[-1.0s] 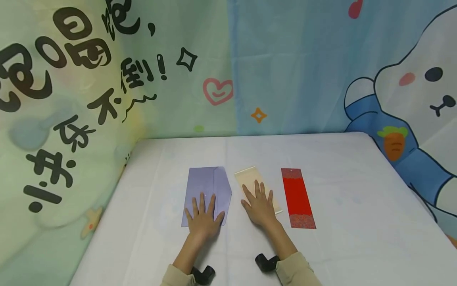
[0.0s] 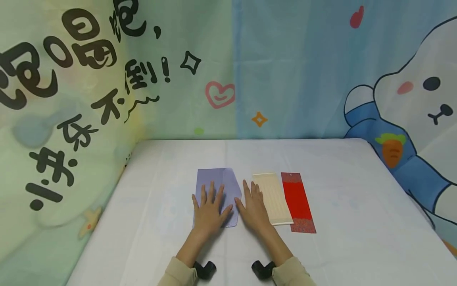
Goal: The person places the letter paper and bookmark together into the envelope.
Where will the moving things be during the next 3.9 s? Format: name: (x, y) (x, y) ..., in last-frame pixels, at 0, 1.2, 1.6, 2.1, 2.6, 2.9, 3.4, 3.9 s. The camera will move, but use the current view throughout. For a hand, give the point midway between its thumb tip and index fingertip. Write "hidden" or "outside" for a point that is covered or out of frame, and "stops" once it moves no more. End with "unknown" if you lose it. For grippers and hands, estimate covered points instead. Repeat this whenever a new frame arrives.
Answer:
left hand: (237, 192) (228, 191) (229, 192) (228, 189) stops
right hand: (250, 188) (235, 194) (235, 196) (238, 193) (238, 194) (238, 195) (261, 188) (268, 192)

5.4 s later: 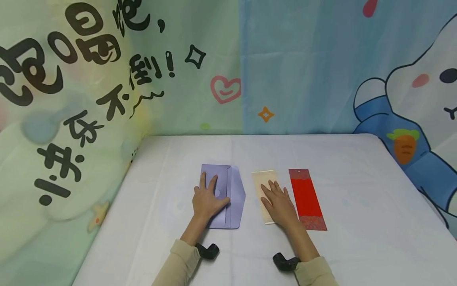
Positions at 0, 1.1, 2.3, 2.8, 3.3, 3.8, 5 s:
cream folded letter paper: (269, 197) (265, 196) (259, 194) (244, 195) (240, 198) (236, 197) (234, 197)
right hand: (270, 191) (269, 189) (267, 184) (253, 186) (246, 190) (241, 190) (245, 195)

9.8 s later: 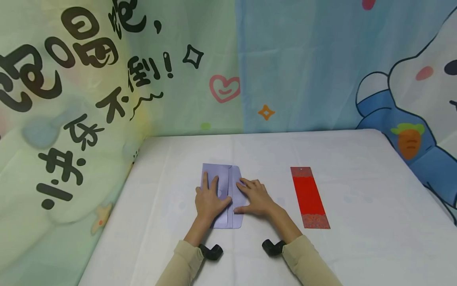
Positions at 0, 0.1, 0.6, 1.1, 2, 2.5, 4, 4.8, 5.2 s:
red bookmark: (310, 197) (310, 197) (309, 197) (308, 196) (305, 194) (259, 191) (243, 198) (243, 198) (241, 194)
right hand: (246, 193) (252, 190) (305, 184) (306, 187) (306, 185) (271, 180) (255, 189) (254, 188) (254, 184)

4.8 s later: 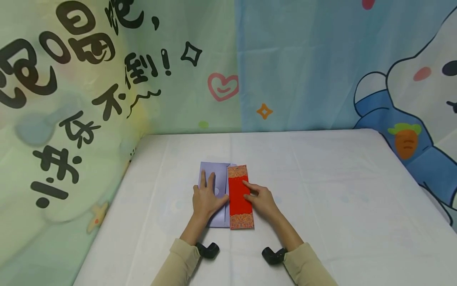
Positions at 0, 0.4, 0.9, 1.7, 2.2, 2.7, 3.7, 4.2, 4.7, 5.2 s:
red bookmark: (241, 197) (239, 193) (233, 195) (232, 194) (231, 194) (230, 194) (227, 194) hidden hidden hidden
right hand: (252, 187) (252, 183) (245, 186) (243, 186) (241, 186) (240, 190) (237, 191) unknown

